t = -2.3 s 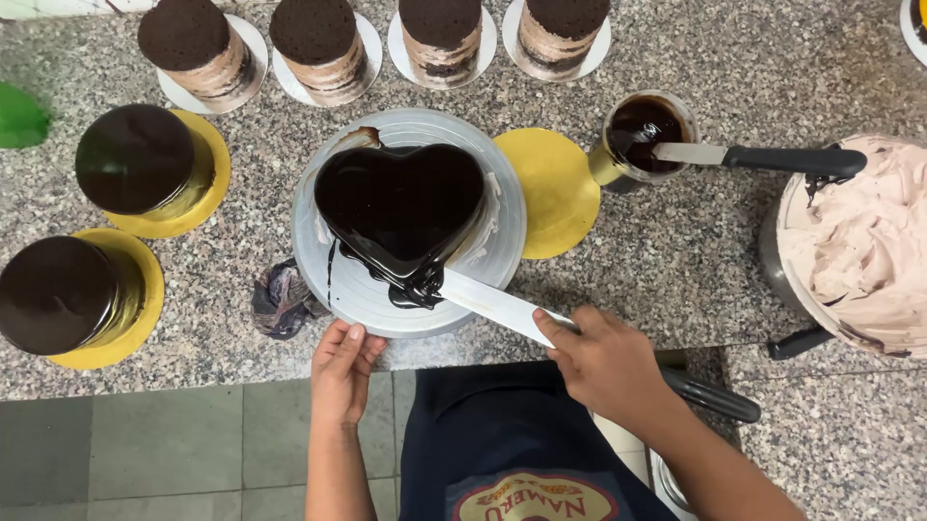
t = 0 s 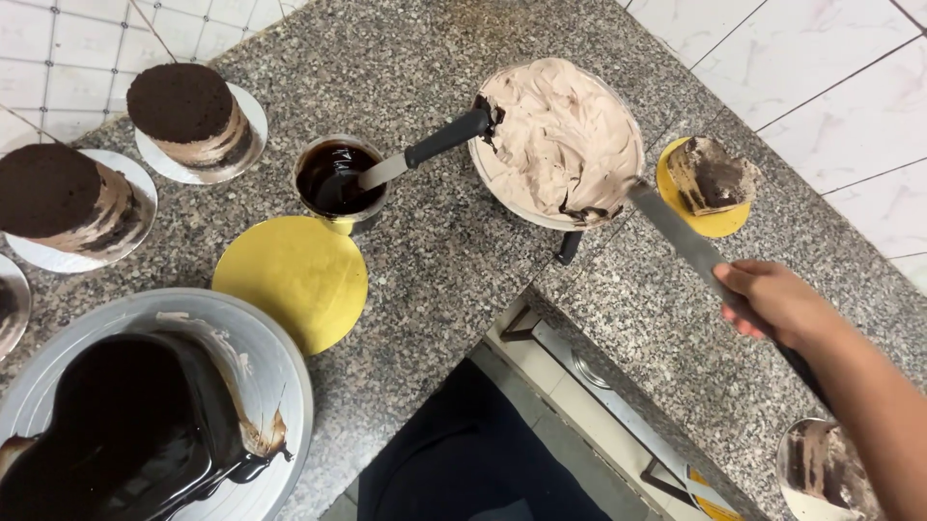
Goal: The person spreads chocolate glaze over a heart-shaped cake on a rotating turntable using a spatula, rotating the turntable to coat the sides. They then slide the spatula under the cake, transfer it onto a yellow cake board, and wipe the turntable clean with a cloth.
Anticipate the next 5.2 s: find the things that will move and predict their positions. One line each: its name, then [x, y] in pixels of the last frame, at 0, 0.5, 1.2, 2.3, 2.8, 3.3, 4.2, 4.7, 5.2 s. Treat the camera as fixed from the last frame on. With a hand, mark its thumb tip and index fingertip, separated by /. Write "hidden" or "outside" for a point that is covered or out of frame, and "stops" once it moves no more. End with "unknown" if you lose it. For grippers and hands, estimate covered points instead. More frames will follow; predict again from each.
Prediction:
long metal spatula with black handle: [733, 288] [650, 290] [608, 352] [366, 436] [362, 456] [453, 314] [405, 337] [413, 346] [417, 357]
right hand: [713, 274]/[707, 292] [634, 290]/[636, 263] [622, 382]/[608, 345] [371, 455]/[331, 458] [371, 479]/[332, 499] [450, 338]/[415, 316] [376, 365]/[344, 340] [375, 376]/[339, 353] [381, 390]/[337, 373]

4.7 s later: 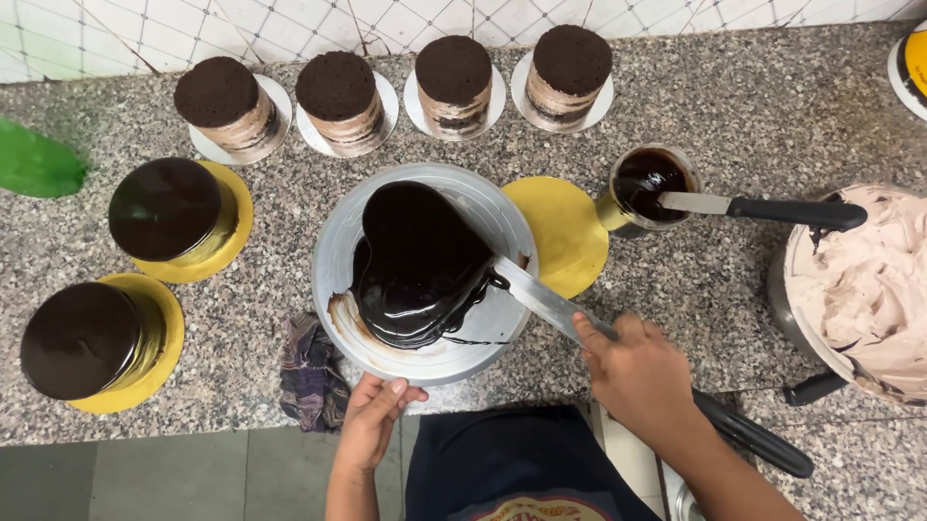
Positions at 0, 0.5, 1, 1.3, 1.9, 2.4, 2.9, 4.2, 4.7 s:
long metal spatula with black handle: [640, 362] [638, 373] [626, 386] [615, 394] [598, 401] [607, 422] [759, 456] outside [888, 513]
round gray cake turntable: [424, 272] [424, 273] [423, 271] [422, 272] [420, 269] [419, 266] [403, 262] [437, 270] [437, 270]
heart-shaped chocolate-glazed cake: [417, 260] [416, 262] [414, 261] [413, 262] [411, 259] [408, 259] [392, 252] [419, 260] [419, 260]
left hand: [396, 381]/[406, 366] [399, 381]/[409, 366] [399, 381]/[409, 364] [399, 382]/[409, 365] [407, 397]/[418, 370] [430, 405]/[438, 383] [422, 387]/[434, 371] unknown
right hand: [588, 358]/[575, 318] [584, 372]/[563, 331] [570, 387]/[549, 347] [561, 396]/[540, 357] [558, 408]/[535, 372] [578, 433]/[558, 398] [745, 486]/[758, 436] [900, 518]/outside [862, 502]/[899, 477]

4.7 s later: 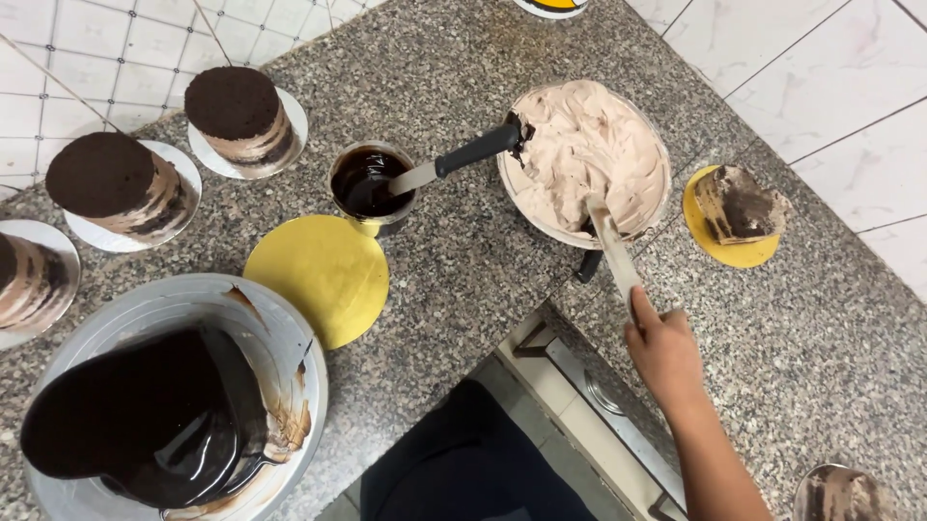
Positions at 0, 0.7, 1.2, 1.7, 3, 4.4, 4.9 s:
long metal spatula with black handle: [645, 318] [502, 399] [424, 443] [484, 357] [439, 298] [406, 305] [428, 335]
heart-shaped chocolate-glazed cake: [148, 412] [148, 412] [148, 412] [148, 412] [142, 429] [119, 446] [96, 462]
right hand: [629, 324]/[637, 289] [499, 417]/[461, 399] [415, 476]/[377, 481] [467, 352]/[473, 365] [397, 310]/[392, 296] [358, 307]/[364, 298] [388, 337]/[385, 321]

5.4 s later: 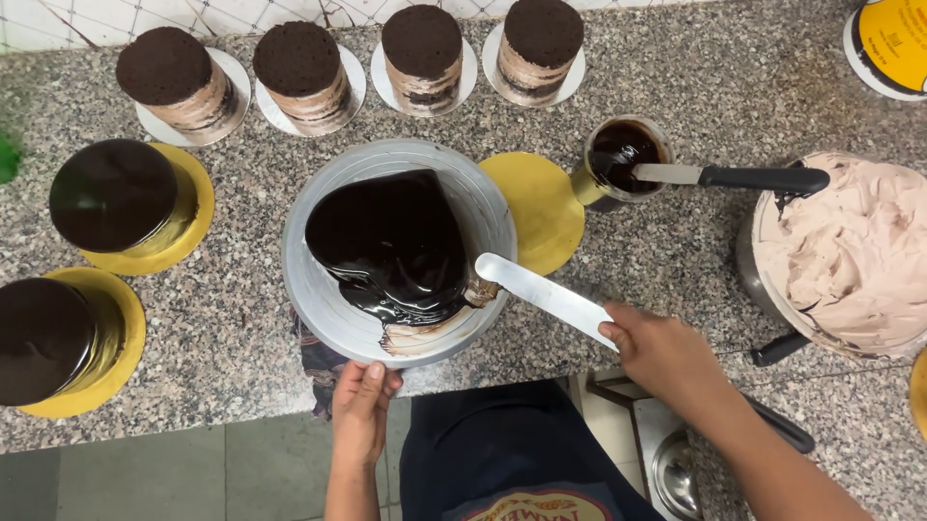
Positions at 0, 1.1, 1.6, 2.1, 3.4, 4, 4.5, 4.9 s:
long metal spatula with black handle: [640, 347] [875, 489] [818, 460] [708, 471] [585, 402] [644, 299] [633, 280] [647, 301]
heart-shaped chocolate-glazed cake: [388, 242] [448, 242] [448, 242] [448, 242] [448, 242] [461, 240] [444, 243] [443, 243]
dark purple checked cloth: [319, 370] hidden hidden hidden [309, 351] hidden hidden hidden
right hand: [604, 325]/[605, 313] [870, 464]/[885, 468] [794, 455]/[832, 420] [708, 514]/[694, 455] [561, 413]/[534, 385] [610, 303]/[614, 264] [583, 282]/[579, 246] [590, 305]/[579, 269]

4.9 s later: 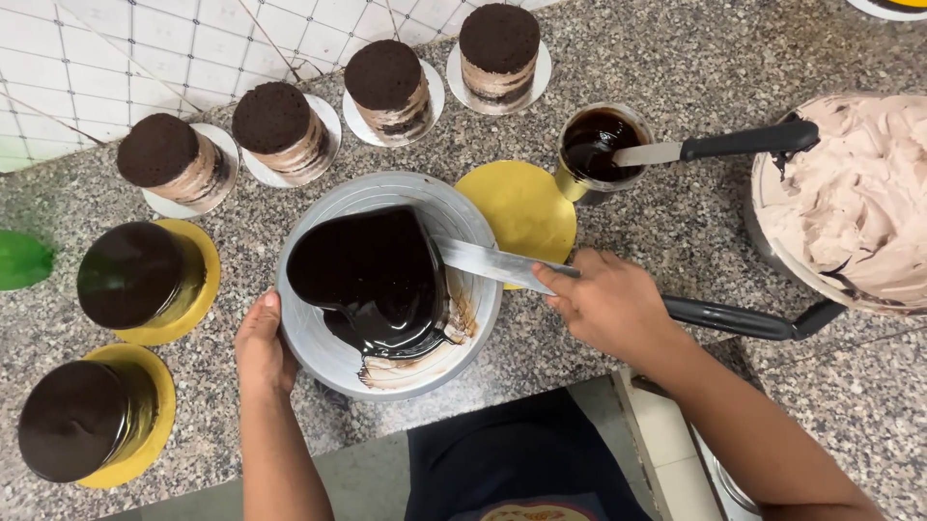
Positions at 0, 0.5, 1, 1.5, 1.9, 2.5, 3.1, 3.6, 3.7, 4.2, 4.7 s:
long metal spatula with black handle: [608, 291] [631, 310] [643, 328] [646, 332] [637, 334] [610, 330] [588, 330] [582, 338] [588, 341] [596, 348] [602, 350]
left hand: [269, 296]/[285, 286] [268, 313]/[287, 305] [279, 339]/[297, 326] [313, 374]/[330, 373] [347, 393]/[362, 387] [393, 399]/[409, 392] [389, 395]/[405, 385] [390, 395]/[407, 385] stops
right hand: [553, 304]/[536, 270] [572, 328]/[551, 295] [584, 340]/[563, 309] [588, 343]/[566, 310] [579, 344]/[556, 313] [555, 344]/[532, 314] [540, 354]/[518, 324] [552, 363]/[526, 333] [558, 366]/[534, 335] [570, 373]/[550, 336] [589, 379]/[574, 331]

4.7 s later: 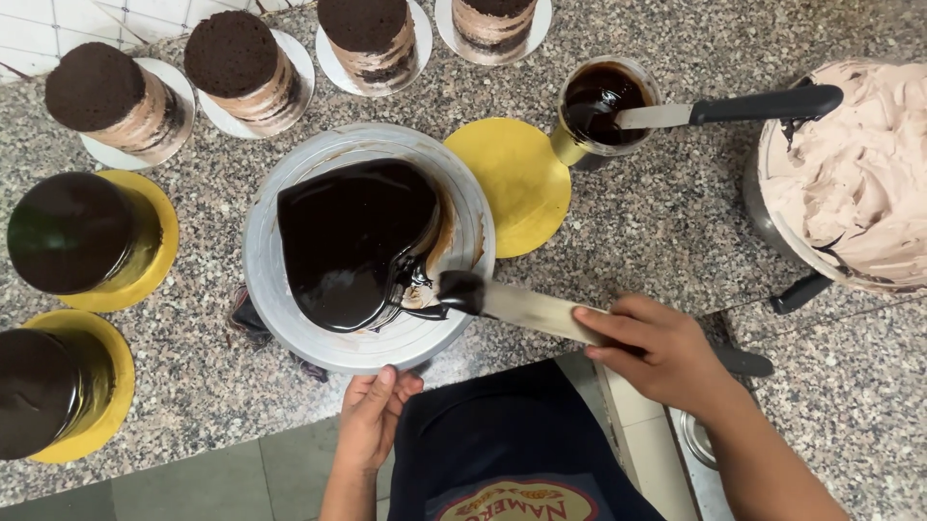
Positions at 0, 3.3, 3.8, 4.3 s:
long metal spatula with black handle: [605, 329] [911, 414] outside [747, 474]
heart-shaped chocolate-glazed cake: [352, 237] [368, 248] stops
right hand: [589, 357]/[577, 308] [875, 402]/[905, 374] outside [754, 451]/[742, 471]

